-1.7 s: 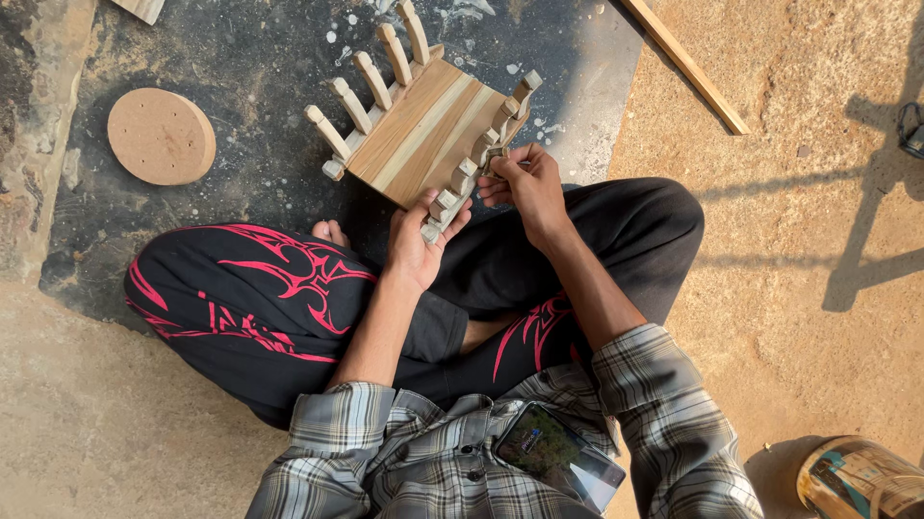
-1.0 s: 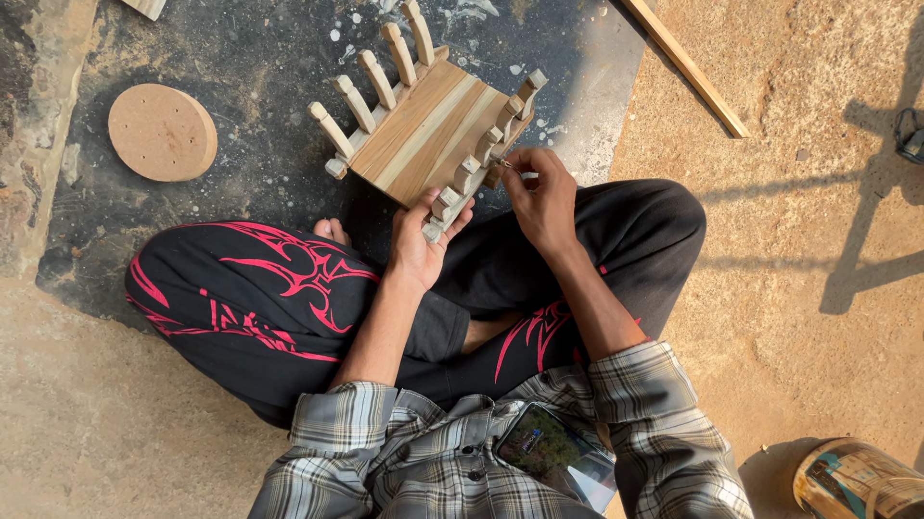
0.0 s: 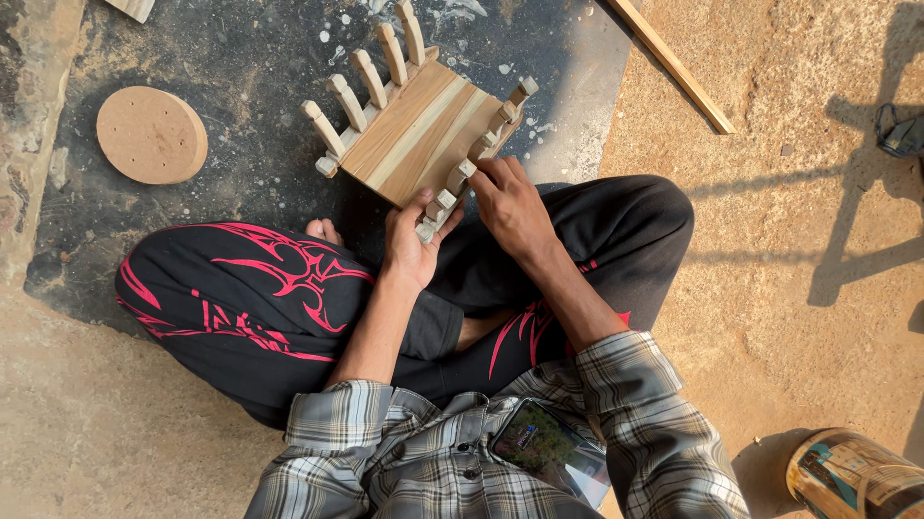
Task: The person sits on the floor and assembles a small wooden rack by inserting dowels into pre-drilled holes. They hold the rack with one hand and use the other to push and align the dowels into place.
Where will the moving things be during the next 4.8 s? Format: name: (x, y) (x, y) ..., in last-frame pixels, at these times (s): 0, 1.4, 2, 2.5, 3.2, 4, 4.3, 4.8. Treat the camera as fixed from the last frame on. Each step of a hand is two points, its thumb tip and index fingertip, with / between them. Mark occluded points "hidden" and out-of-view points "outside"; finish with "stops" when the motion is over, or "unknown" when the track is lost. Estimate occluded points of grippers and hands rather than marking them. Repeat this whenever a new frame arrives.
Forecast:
small folded piece of sandpaper: hidden (483, 171) (485, 176) (487, 157) (497, 158) (491, 161) (481, 171) (489, 155)
right hand: (483, 196)/(472, 175) (491, 148)/(489, 151) (492, 154)/(491, 155) (495, 156)/(495, 145) (490, 161)/(491, 145) (494, 157)/(505, 146) (483, 160)/(492, 155) (500, 157)/(497, 146)

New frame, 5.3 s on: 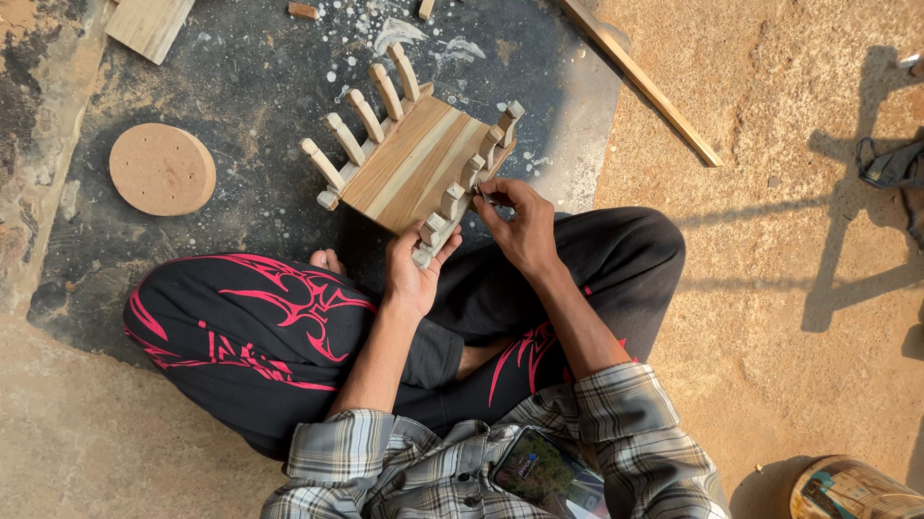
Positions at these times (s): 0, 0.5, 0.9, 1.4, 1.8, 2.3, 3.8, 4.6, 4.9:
small folded piece of sandpaper: (488, 196) (484, 201) (488, 187) (490, 206) (487, 202) (482, 196) hidden (513, 195) (511, 197)
right hand: (477, 200)/(485, 185) (477, 206)/(484, 195) (479, 199)/(500, 161) (490, 209)/(488, 190) (497, 221)/(483, 206) (502, 205)/(503, 206) (497, 203)/(512, 215) (502, 190)/(519, 202) (503, 191)/(514, 203)

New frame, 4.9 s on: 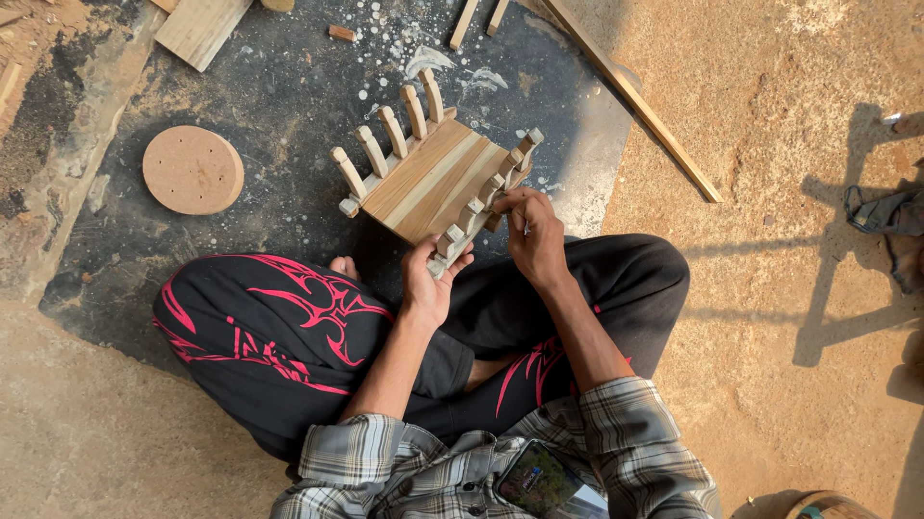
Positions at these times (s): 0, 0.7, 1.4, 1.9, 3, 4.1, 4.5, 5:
small folded piece of sandpaper: (520, 219) (513, 219) (515, 206) (514, 205) hidden (466, 261) (463, 276) (466, 283)
left hand: (431, 234)/(450, 235) (433, 232)/(451, 232) (431, 230)/(445, 230) (426, 230)/(444, 228) (413, 221)/(443, 217) (434, 224)/(452, 228) (435, 232)/(460, 234) (432, 234)/(460, 238)
right hand: (512, 214)/(523, 225) (508, 220)/(511, 220) (509, 208)/(515, 210) (511, 208)/(516, 209) (486, 227)/(484, 220) (462, 266)/(467, 251) (463, 282)/(470, 269) (460, 283)/(467, 274)

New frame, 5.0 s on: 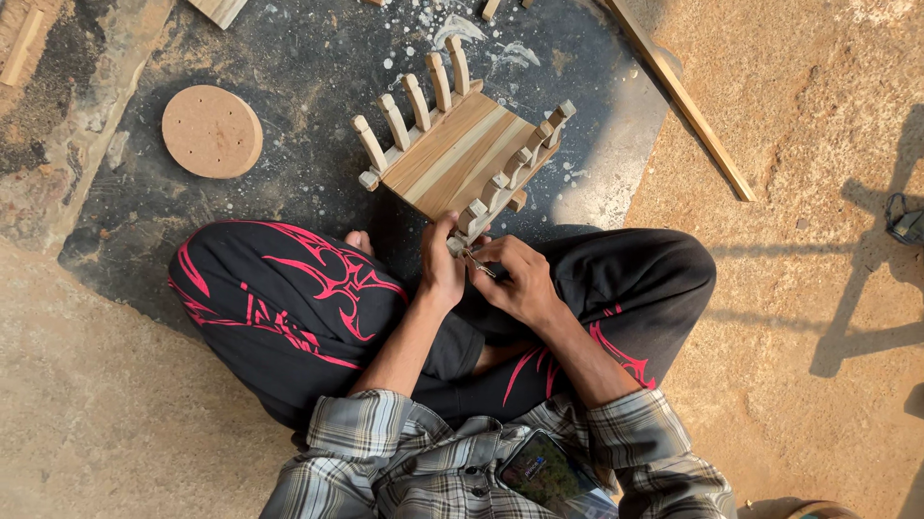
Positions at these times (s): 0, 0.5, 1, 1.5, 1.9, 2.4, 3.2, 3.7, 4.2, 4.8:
small folded piece of sandpaper: (479, 265) (477, 267) (475, 270) (477, 250) (486, 222) (506, 204) (511, 207) (524, 195) (511, 168) (525, 174)
left hand: (449, 213)/(476, 219) (449, 210)/(474, 215) (453, 209)/(470, 222) (450, 206)/(453, 220) (439, 211)/(459, 205) (451, 204)/(479, 197) (447, 209)/(471, 201) (446, 209)/(472, 202) (451, 212)/(477, 208) (462, 210)/(477, 218)
right hand: (474, 265)/(481, 257) (473, 274)/(479, 260) (474, 277)/(476, 258) (475, 258)/(477, 242) (484, 229)/(485, 214) (508, 210)/(512, 197) (505, 208)/(508, 201) (521, 196)/(526, 183) (498, 175)/(502, 155) (509, 178)/(517, 179)

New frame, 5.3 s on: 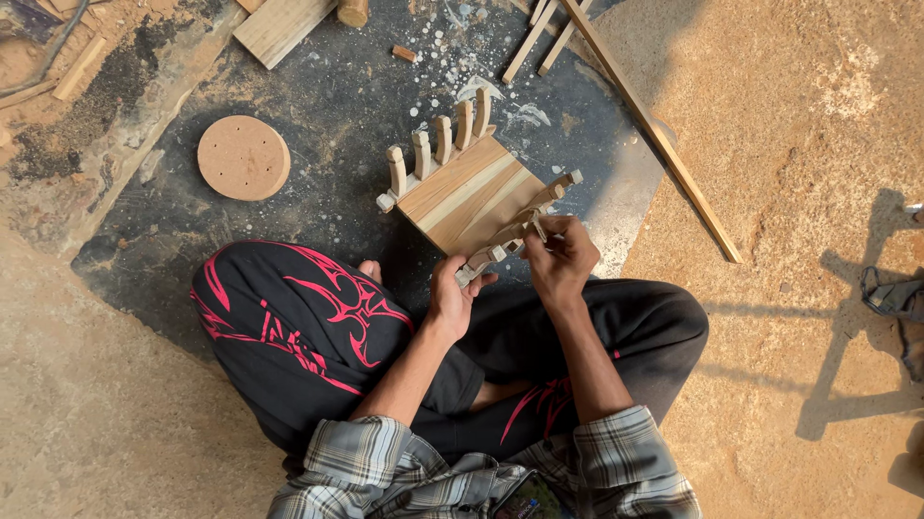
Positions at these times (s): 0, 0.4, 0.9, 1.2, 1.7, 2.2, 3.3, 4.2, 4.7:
small folded piece of sandpaper: (536, 228) (561, 240) (516, 229) (516, 219) (563, 209) (533, 198) (553, 178) (554, 187) (580, 174)
left hand: (461, 253)/(475, 265) (458, 251)/(467, 267) (455, 250)/(467, 260) (455, 252)/(463, 261) (452, 251)/(458, 265) (453, 249)/(461, 265) (453, 250)/(460, 263) (449, 248)/(456, 259) (448, 248)/(452, 266)
right hand: (533, 224)/(539, 225) (548, 243)/(548, 232) (508, 233)/(513, 231) (503, 222)/(509, 227) (555, 207)/(553, 206) (529, 193)/(523, 195) (547, 176)/(543, 181) (553, 175)/(547, 183) (579, 167)/(569, 170)

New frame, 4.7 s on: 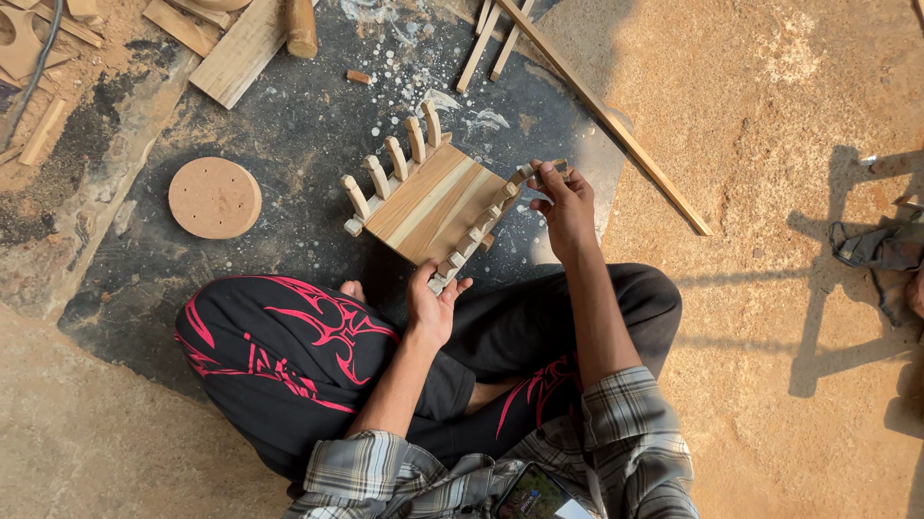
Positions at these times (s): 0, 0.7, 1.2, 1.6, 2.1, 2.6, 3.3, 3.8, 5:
small folded piece of sandpaper: (549, 170) (537, 172) (540, 174) (541, 173) (531, 194) (518, 205) (521, 198) (518, 208) (530, 206)
left hand: (432, 259)/(438, 275) (434, 268)/(439, 284) (437, 269)/(444, 285) (437, 266)/(444, 279) (436, 251)/(444, 266) (437, 253)/(444, 265) (430, 254)/(439, 268) (429, 256)/(437, 262) (414, 248)/(424, 260)
right hand: (547, 163)/(538, 167) (534, 162)/(538, 170) (536, 167)/(539, 175) (535, 164)/(535, 169) (526, 187)/(524, 184) (508, 201)/(509, 196) (520, 198)/(523, 194) (506, 206)/(505, 197) (534, 205)/(530, 205)

